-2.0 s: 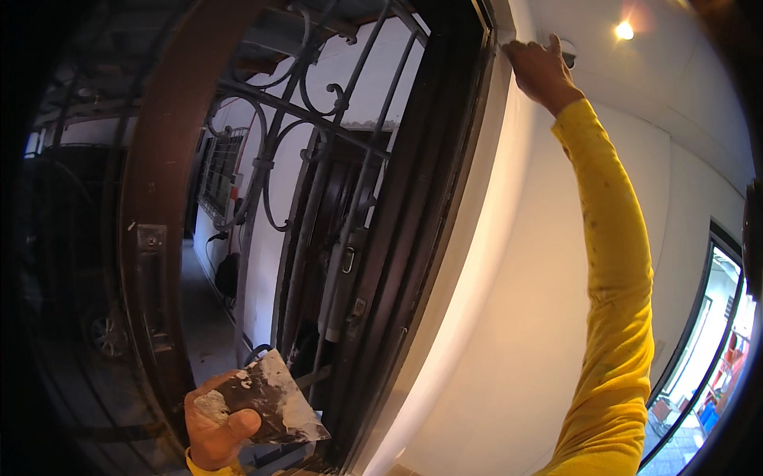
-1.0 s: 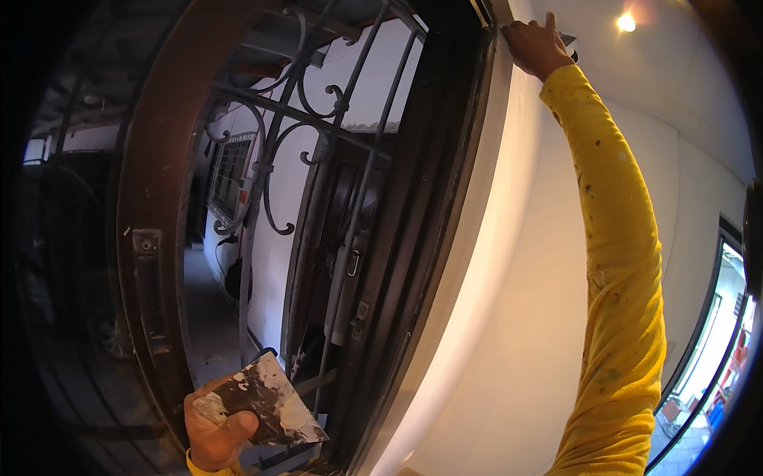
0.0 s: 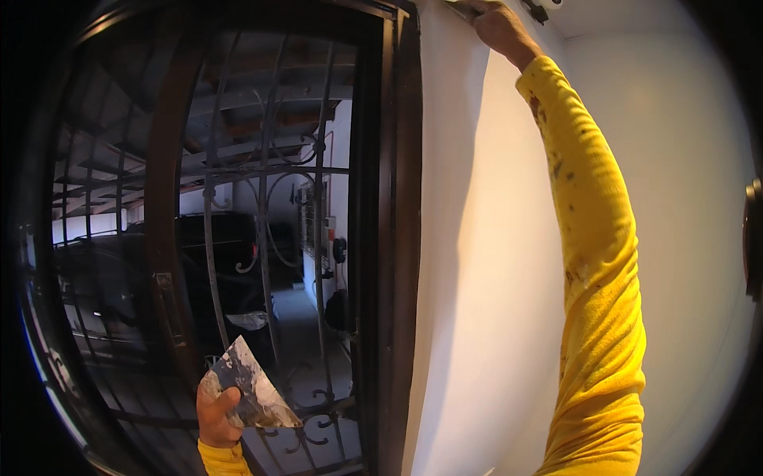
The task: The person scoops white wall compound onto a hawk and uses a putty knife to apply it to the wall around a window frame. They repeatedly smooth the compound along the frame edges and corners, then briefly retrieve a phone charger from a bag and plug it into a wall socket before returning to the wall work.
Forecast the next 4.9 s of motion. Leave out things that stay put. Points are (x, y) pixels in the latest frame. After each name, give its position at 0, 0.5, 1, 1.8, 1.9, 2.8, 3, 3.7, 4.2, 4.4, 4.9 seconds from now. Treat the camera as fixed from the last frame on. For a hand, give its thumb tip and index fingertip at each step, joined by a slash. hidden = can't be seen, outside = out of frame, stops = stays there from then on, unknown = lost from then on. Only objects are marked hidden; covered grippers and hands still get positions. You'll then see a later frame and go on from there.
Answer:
wide metal scraper plate with compound: (248, 388) (224, 414) outside outside outside outside outside (169, 430) (175, 448) (181, 462) (174, 466)
dark metal putty knife blade: (465, 10) (461, 379) (368, 460) outside outside outside (249, 475) (223, 438) outside outside outside
left hand: (233, 390)/(234, 358) (210, 414)/(207, 388) outside outside outside outside outside (162, 424)/(173, 420) (170, 439)/(182, 436) (173, 452)/(184, 449) (167, 457)/(178, 453)
right hand: (466, 16)/(453, 6) (509, 375)/(477, 372) (369, 457)/(357, 462) outside outside outside outside (233, 466)/(208, 450) outside outside outside

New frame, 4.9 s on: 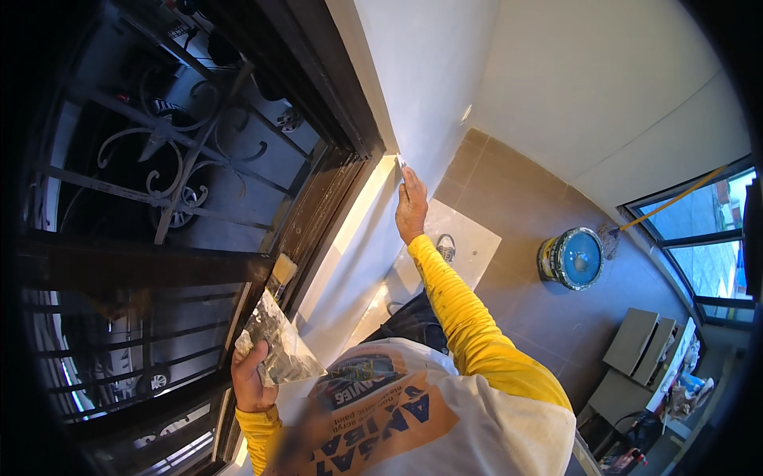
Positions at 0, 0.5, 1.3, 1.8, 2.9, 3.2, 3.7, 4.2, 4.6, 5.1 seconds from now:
wide metal scraper plate with compound: (279, 344) (280, 340) (282, 340) (290, 339) (298, 342) (298, 339) (330, 302) (304, 311) (284, 331) (272, 347)
dark metal putty knife blade: (403, 170) (397, 185) (403, 189) (414, 178) (433, 169) (423, 172) (363, 275) (417, 190) (403, 185) (410, 182)
left hand: (264, 344)/(260, 318) (265, 340)/(262, 313) (269, 341)/(266, 315) (276, 340)/(273, 313) (285, 343)/(281, 319) (285, 339)/(281, 316) (315, 305)/(326, 285) (290, 310)/(296, 285) (268, 333)/(271, 307) (257, 352)/(258, 326)
right hand: (401, 190)/(404, 172) (399, 199)/(399, 179) (408, 198)/(407, 178) (408, 196)/(411, 177) (421, 189)/(409, 171) (408, 193)/(396, 176) (385, 313)/(350, 306) (421, 208)/(417, 190) (408, 199)/(403, 188) (415, 196)/(411, 183)

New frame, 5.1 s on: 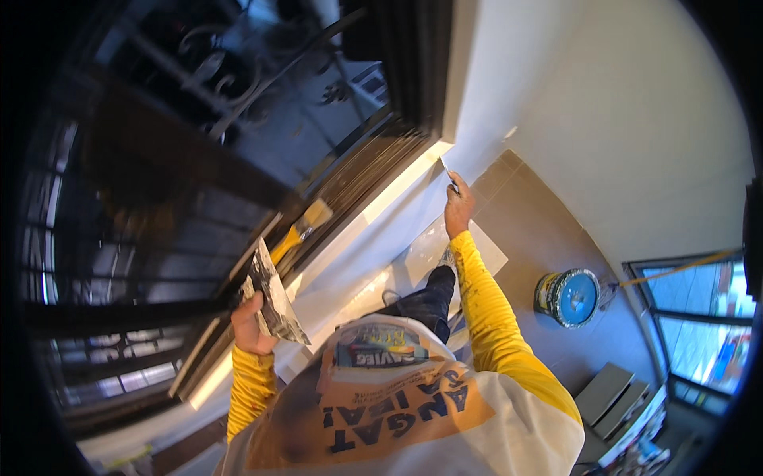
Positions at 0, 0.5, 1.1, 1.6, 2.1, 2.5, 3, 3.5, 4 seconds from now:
wide metal scraper plate with compound: (273, 296) (292, 351) (346, 369) (355, 411) (340, 442) (309, 455) (262, 462) (239, 465) (240, 465)
dark metal putty knife blade: (449, 175) (411, 251) (352, 257) (298, 334) (258, 395) (232, 410) (219, 427) (219, 458) (222, 448)
left hand: (255, 297)/(264, 271) (281, 353)/(283, 336) (343, 376)/(339, 363) (354, 416)/(346, 409) (340, 450)/(333, 444) (311, 464)/(304, 460) (262, 469)/(257, 462) (246, 469)/(237, 464) (237, 468)/(232, 460)
right hand: (451, 190)/(450, 176) (424, 252)/(420, 245) (364, 239)/(354, 231) (294, 319)/(287, 315) (245, 386)/(250, 393) (223, 402)/(227, 409) (211, 423)/(214, 422) (226, 454)/(220, 460) (226, 443)/(221, 448)

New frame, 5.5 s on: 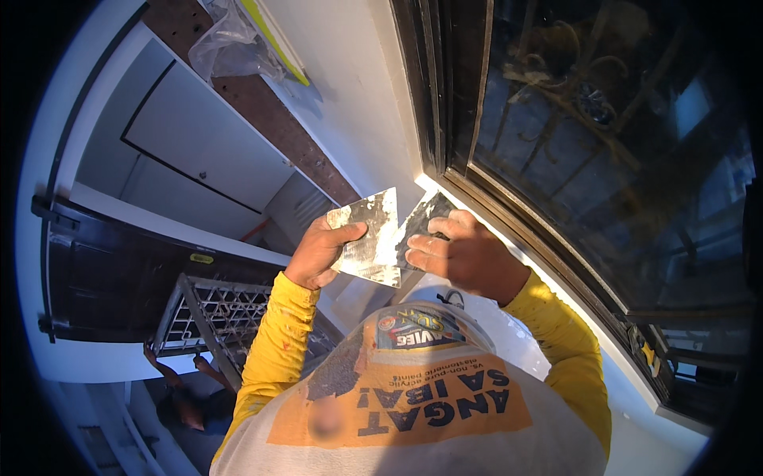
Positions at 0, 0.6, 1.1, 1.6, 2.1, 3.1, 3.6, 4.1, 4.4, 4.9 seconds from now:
wide metal scraper plate with compound: (367, 237) (307, 244) (291, 267) (292, 268) (294, 271) (294, 277) (293, 279) stops
dark metal putty knife blade: (422, 231) (428, 141) (415, 143) (414, 122) (403, 109) (405, 106) (404, 95) (404, 100) (398, 89) (406, 87)
left hand: (364, 226)/(372, 216) (294, 236)/(301, 220) (280, 262)/(285, 246) (279, 263)/(284, 248) (281, 267)/(286, 251) (282, 273)/(287, 259) unknown
right hand: (432, 262)/(414, 259) (434, 154)/(436, 138) (425, 146)/(428, 130) (420, 128)/(425, 110) (391, 140)/(405, 108) (401, 135)/(414, 104) (404, 116)/(416, 88) (402, 143)/(412, 115) (394, 113)/(405, 86) (404, 115)/(411, 84)

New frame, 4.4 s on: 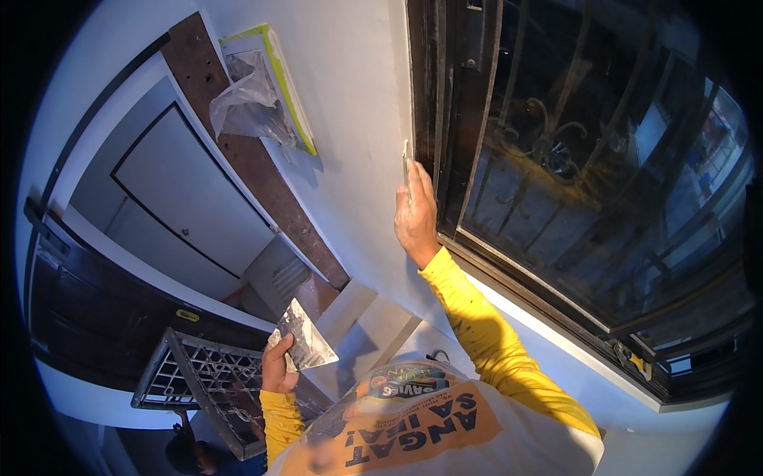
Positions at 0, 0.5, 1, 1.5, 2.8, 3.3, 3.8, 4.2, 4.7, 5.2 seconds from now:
wide metal scraper plate with compound: (302, 338) (299, 340) (303, 339) (304, 340) (297, 350) (295, 352) (295, 355) (294, 357) (300, 350) (300, 347)
dark metal putty knife blade: (405, 165) (411, 164) (403, 176) (407, 167) (420, 243) (413, 224) (408, 185) (409, 197) (418, 205) (337, 279)
right hand: (402, 187)/(411, 163) (409, 188)/(416, 161) (406, 195)/(411, 169) (397, 204)/(409, 176) (421, 261)/(425, 244) (411, 241)/(417, 224) (392, 209)/(411, 185) (410, 225)/(419, 204) (415, 226)/(421, 205) (355, 298)/(345, 276)

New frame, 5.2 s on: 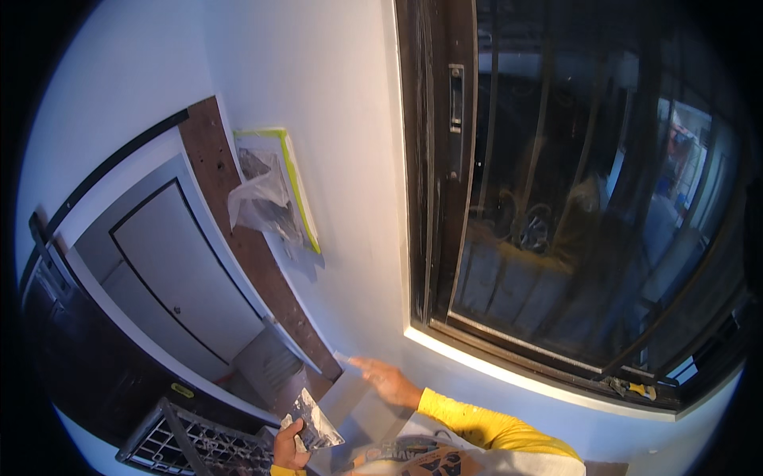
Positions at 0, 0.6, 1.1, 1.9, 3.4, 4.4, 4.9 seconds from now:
wide metal scraper plate with compound: (311, 424) (315, 392) (327, 400) (300, 466) (301, 445) (242, 464) (244, 458)
dark metal putty knife blade: (346, 362) (348, 363) (384, 392) (345, 432) (319, 410) (388, 314) (386, 314)
left hand: (301, 421)/(304, 407) (310, 396)/(318, 380) (312, 392)/(319, 369) (286, 470)/(287, 456) (285, 446)/(288, 434) (230, 461)/(238, 456) (231, 454)/(240, 449)
right hand: (363, 378)/(352, 359) (376, 385)/(336, 391) (374, 381)/(361, 369) (342, 420)/(339, 418) (345, 422)/(330, 427) (371, 310)/(389, 311) (378, 311)/(387, 308)

